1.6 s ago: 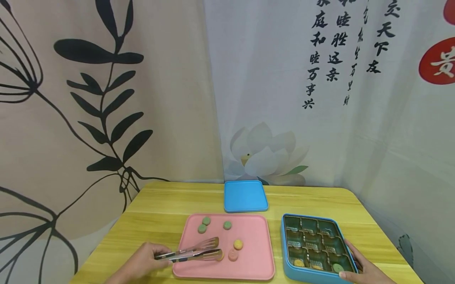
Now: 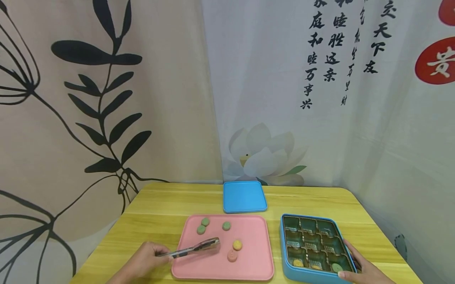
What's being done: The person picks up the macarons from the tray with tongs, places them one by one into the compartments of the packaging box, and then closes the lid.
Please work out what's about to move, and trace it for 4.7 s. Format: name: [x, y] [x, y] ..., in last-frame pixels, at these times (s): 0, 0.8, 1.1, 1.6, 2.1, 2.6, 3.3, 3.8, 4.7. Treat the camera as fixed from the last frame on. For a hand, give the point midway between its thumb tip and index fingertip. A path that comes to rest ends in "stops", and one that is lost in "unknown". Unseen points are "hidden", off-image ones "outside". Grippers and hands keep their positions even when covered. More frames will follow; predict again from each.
metal tongs: [188, 251] [212, 231] [224, 224] [248, 221] [268, 226] [270, 227] [261, 221] [250, 218] [222, 227]
yellow macaron: [215, 247] [236, 227] [247, 219] [270, 217] [292, 224] [294, 244] stops
left hand: [167, 258] [191, 239] [202, 232] [226, 227] [246, 231] [247, 233] [239, 227] [229, 224] [200, 233]

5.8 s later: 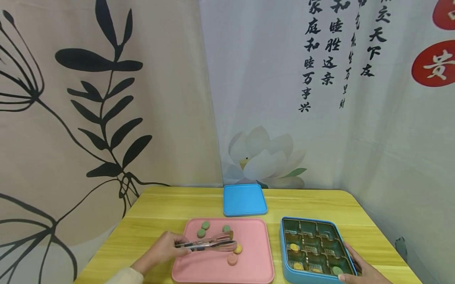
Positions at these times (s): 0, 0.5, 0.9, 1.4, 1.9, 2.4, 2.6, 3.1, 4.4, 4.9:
metal tongs: [205, 244] [208, 245] [208, 245] [207, 243] [208, 240] [216, 232] [223, 231] [237, 227] [279, 229] [287, 233]
yellow macaron: [238, 248] [238, 248] [236, 246] [233, 243] [234, 238] [242, 230] [247, 228] [263, 225] [304, 227] [311, 232]
left hand: [185, 250] [189, 251] [188, 252] [187, 250] [189, 247] [195, 241] [200, 239] [215, 235] [256, 234] [262, 238]

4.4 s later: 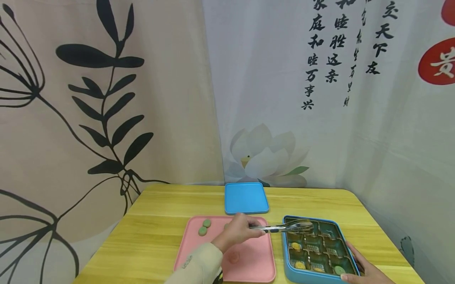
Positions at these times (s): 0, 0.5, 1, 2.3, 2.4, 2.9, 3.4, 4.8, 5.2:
metal tongs: [281, 228] [289, 232] [288, 230] [263, 223] [259, 223] [244, 224] [229, 227] [204, 252] [203, 258]
yellow macaron: [306, 226] [313, 231] [314, 248] stops
left hand: [258, 233] [264, 237] [263, 237] [241, 228] [237, 228] [223, 229] [208, 233] [183, 258] [182, 264]

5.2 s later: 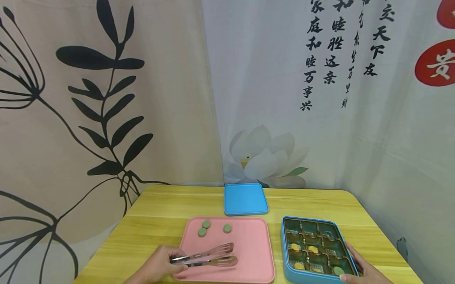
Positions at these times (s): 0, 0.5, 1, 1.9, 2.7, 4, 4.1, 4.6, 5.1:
metal tongs: [203, 259] [202, 259] [202, 259] [206, 253] [221, 240] [264, 227] [269, 227] [287, 229] [303, 234]
pink macaron: [233, 260] [233, 260] [230, 256] [233, 248] [247, 236] [290, 224] [295, 225] [314, 228] [330, 235]
left hand: [181, 265] [181, 267] [180, 265] [185, 259] [200, 247] [242, 233] [246, 233] [263, 235] [277, 239]

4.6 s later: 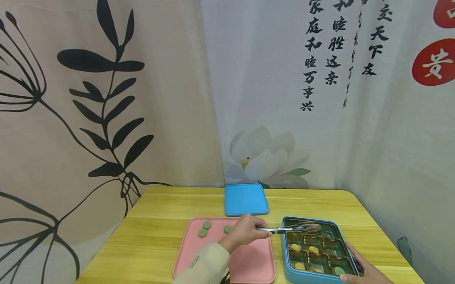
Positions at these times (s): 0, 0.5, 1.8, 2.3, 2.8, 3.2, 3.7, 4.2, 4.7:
metal tongs: [288, 230] [303, 234] [285, 221] [268, 212] [248, 210] [229, 211] [211, 218] [203, 228] [203, 232]
pink macaron: [314, 228] [330, 235] [329, 248] stops
left hand: [264, 235] [278, 239] [263, 227] [248, 219] [229, 218] [211, 218] [193, 226] [185, 235] [185, 241]

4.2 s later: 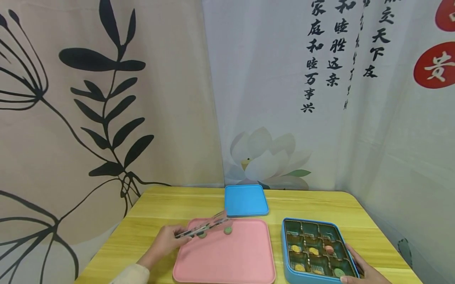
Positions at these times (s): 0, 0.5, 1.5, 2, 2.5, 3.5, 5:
metal tongs: [203, 228] [203, 233] [204, 234] [204, 234] [206, 231] [232, 220] [272, 221]
green macaron: [227, 230] [227, 230] [227, 230] [227, 228] [228, 224] [255, 215] [294, 218]
left hand: [185, 236] [185, 241] [186, 243] [186, 243] [189, 239] [213, 227] [251, 228]

